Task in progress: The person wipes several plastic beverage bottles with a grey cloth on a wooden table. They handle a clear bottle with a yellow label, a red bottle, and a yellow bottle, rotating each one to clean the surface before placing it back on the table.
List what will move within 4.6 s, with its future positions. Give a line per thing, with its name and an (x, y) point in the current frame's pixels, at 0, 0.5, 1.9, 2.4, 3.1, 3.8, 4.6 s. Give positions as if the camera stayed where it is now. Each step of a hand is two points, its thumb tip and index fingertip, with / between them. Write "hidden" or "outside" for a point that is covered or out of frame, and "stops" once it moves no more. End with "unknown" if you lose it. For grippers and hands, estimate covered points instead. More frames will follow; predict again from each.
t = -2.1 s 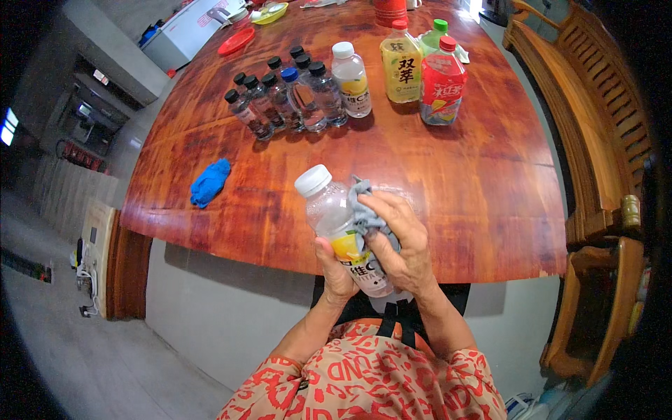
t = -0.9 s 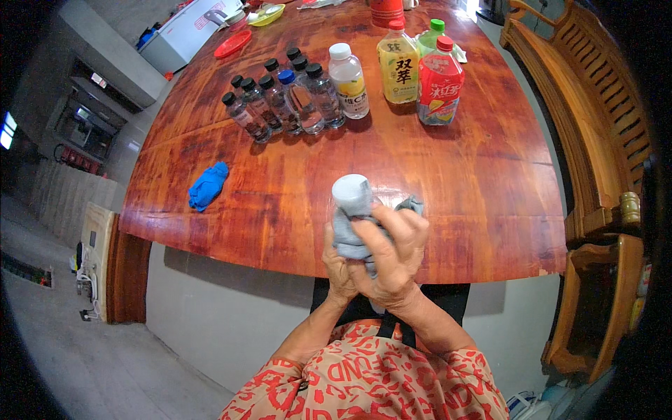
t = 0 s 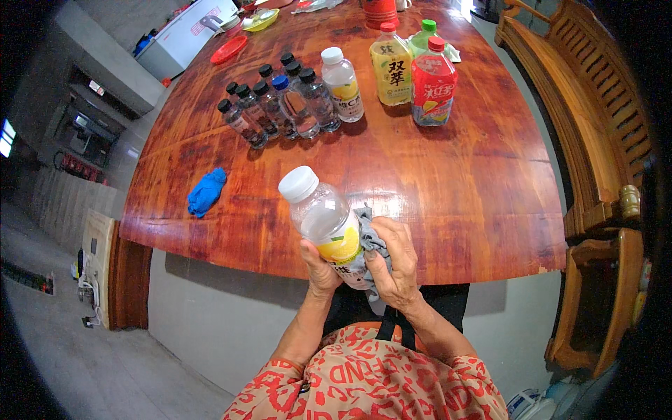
clear bottle with yellow label and white cap: (330, 229) (355, 247) (329, 221) (329, 233) (319, 237) (321, 232) (330, 233)
grey cloth: (372, 241) (379, 213) (348, 249) (356, 214) (376, 262) (341, 233) (347, 238)
left hand: (294, 244)/(331, 209) (318, 260)/(347, 220) (296, 237)/(345, 211) (289, 237)/(324, 198) (259, 239)/(324, 206) (280, 236)/(326, 203) (298, 233)/(342, 208)
right hand: (367, 252)/(372, 225) (372, 218)/(366, 191) (351, 270)/(348, 242) (353, 231)/(353, 197) (366, 264)/(365, 242) (348, 259)/(339, 223) (358, 253)/(348, 222)

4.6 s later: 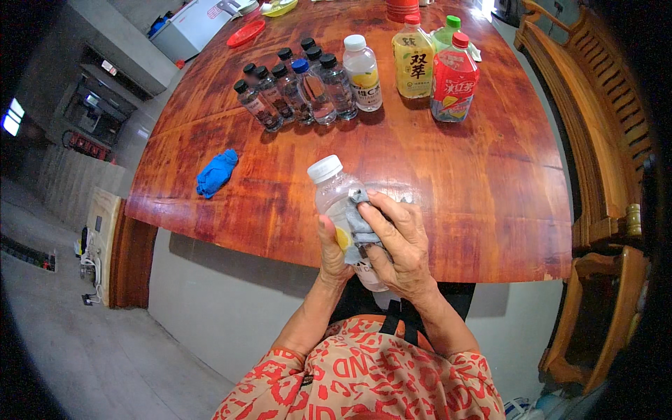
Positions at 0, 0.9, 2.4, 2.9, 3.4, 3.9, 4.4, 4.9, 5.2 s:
clear bottle with yellow label and white cap: (343, 220) (353, 227) (353, 231) (336, 211) (347, 217) (352, 234) (323, 211) (328, 223) (323, 218)
grey cloth: (361, 227) (376, 219) (376, 199) (352, 240) (373, 213) (371, 222) (356, 241) (380, 236) (362, 245)
left hand: (311, 218)/(357, 197) (309, 216)/(354, 197) (315, 232)/(352, 198) (294, 224)/(340, 190) (310, 215)/(345, 192) (319, 234)/(350, 199) (277, 219)/(322, 188) (267, 226)/(316, 186) (273, 229)/(325, 188)
right hand: (371, 243)/(364, 210) (376, 233)/(375, 206) (375, 208)/(377, 181) (359, 259)/(351, 242) (374, 226)/(376, 199) (373, 222)/(370, 191) (362, 251)/(359, 223) (378, 233)/(371, 213) (367, 255)/(366, 226)

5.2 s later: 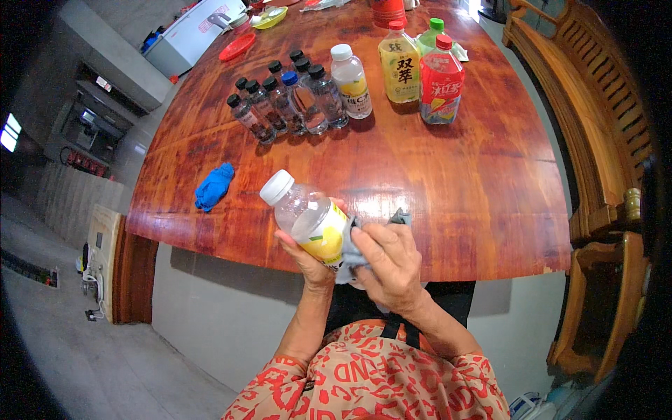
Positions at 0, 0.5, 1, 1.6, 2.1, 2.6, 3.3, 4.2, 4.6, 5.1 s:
clear bottle with yellow label and white cap: (317, 226) (325, 241) (325, 235) (302, 223) (301, 220) (300, 218) (297, 216) (305, 218) (303, 210) (329, 203)
grey cloth: (355, 250) (368, 237) (382, 259) (375, 248) (374, 259) (366, 242) (374, 240) (366, 266) (415, 218) (421, 229)
left hand: (269, 238)/(317, 196) (267, 247)/(316, 194) (264, 229)/(321, 194) (246, 242)/(267, 199) (241, 235)/(264, 196) (239, 230)/(265, 193) (239, 228)/(257, 196) (245, 220)/(269, 191) (262, 213)/(272, 189) (298, 217)/(315, 182)
right hand: (361, 260)/(358, 231) (357, 232)/(348, 215) (370, 238)/(351, 232) (376, 237)/(371, 223) (364, 267)/(366, 238) (373, 218)/(361, 207) (362, 252)/(364, 225) (361, 262)/(367, 247) (390, 231)/(392, 211) (341, 249)/(344, 194)

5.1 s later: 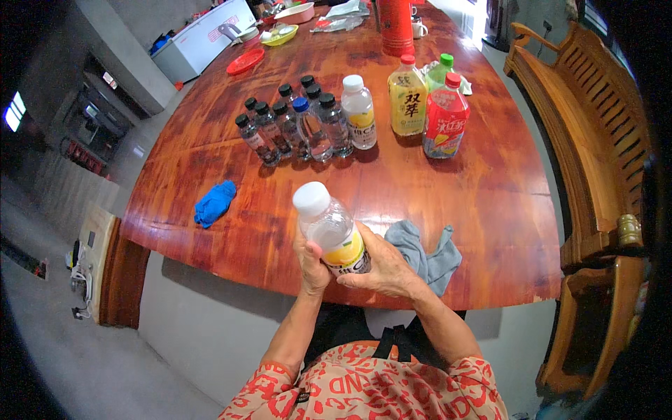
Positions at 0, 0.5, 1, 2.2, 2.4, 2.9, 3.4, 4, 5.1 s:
clear bottle with yellow label and white cap: (336, 235) (364, 141) (363, 129) stops
grey cloth: (426, 258) (426, 258) (426, 258) (426, 258) (426, 258) (426, 258) (424, 251) (428, 237) (402, 231)
red iced tea bottle: (445, 119) (445, 119) (445, 119) (442, 118) (441, 121) (425, 162) (363, 223) (385, 234) (384, 230)
left hand: (303, 246)/(319, 210) (346, 175)/(343, 165) (352, 163)/(350, 157) (436, 149)/(420, 127) (437, 152)/(419, 126) (422, 200)/(393, 166) (374, 254)/(351, 216) (395, 265)/(361, 221) (411, 264)/(369, 212)
right hand: (341, 277)/(347, 224) (354, 171)/(375, 145) (354, 158)/(375, 135) (447, 150)/(457, 124) (446, 155)/(455, 128) (427, 199)/(440, 162) (396, 265)/(406, 227) (422, 252)/(437, 231) (393, 255)/(404, 238)

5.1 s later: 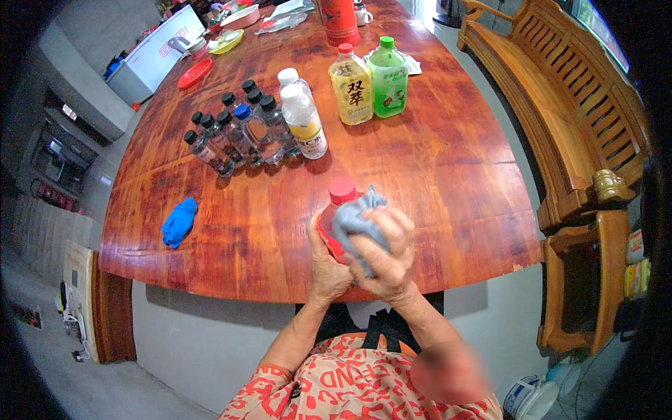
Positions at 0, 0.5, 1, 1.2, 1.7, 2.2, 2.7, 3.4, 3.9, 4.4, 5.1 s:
grey cloth: (359, 223) (367, 220) (372, 210) (373, 200) (370, 194) (409, 196) (420, 194) (407, 188) (416, 171) (425, 187) (434, 218)
red iced tea bottle: (338, 226) (343, 224) (341, 216) (344, 209) (348, 204) (380, 209) (386, 204) (378, 209) (404, 209) (402, 215) (400, 227)
left hand: (375, 255)/(324, 209) (378, 254)/(329, 206) (373, 241)/(327, 198) (374, 231)/(331, 190) (382, 225)/(335, 186) (414, 232)/(367, 186) (412, 226)/(370, 183) (409, 225)/(366, 192) (422, 228)/(379, 181) (423, 235)/(383, 187) (430, 247)/(381, 203)
right hand: (352, 249)/(358, 231) (361, 242)/(369, 225) (363, 222)/(370, 202) (365, 211)/(372, 190) (370, 196)/(370, 173) (408, 215)/(413, 181) (418, 207)/(427, 175) (410, 205)/(411, 171) (415, 171)/(407, 155) (427, 178)/(421, 167) (438, 229)/(438, 208)

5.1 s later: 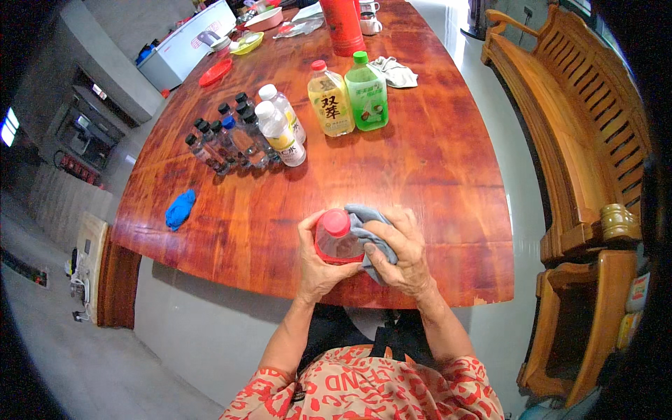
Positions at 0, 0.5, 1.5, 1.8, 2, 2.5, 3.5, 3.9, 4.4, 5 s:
grey cloth: (372, 236) (355, 212) (351, 213) (370, 218) (383, 228) (361, 222) (364, 207) (379, 234) (379, 250) (380, 229)
red iced tea bottle: (339, 239) (343, 239) (346, 246) (346, 242) (354, 238) (351, 240) (355, 240) (348, 241) stops
left hand: (368, 263)/(325, 215) (364, 269)/(326, 211) (369, 270)/(315, 209) (369, 266)/(327, 209) (377, 261)/(339, 208) (383, 263)/(340, 208) (373, 268)/(337, 208) (372, 269)/(338, 212) stops
right hand: (366, 247)/(366, 227) (350, 213)/(343, 203) (343, 215)/(336, 207) (365, 216)/(358, 207) (376, 235)/(373, 216) (349, 207)/(344, 202) (365, 201)/(352, 196) (377, 252)/(374, 228) (380, 224)/(374, 226) (381, 228)/(369, 213)

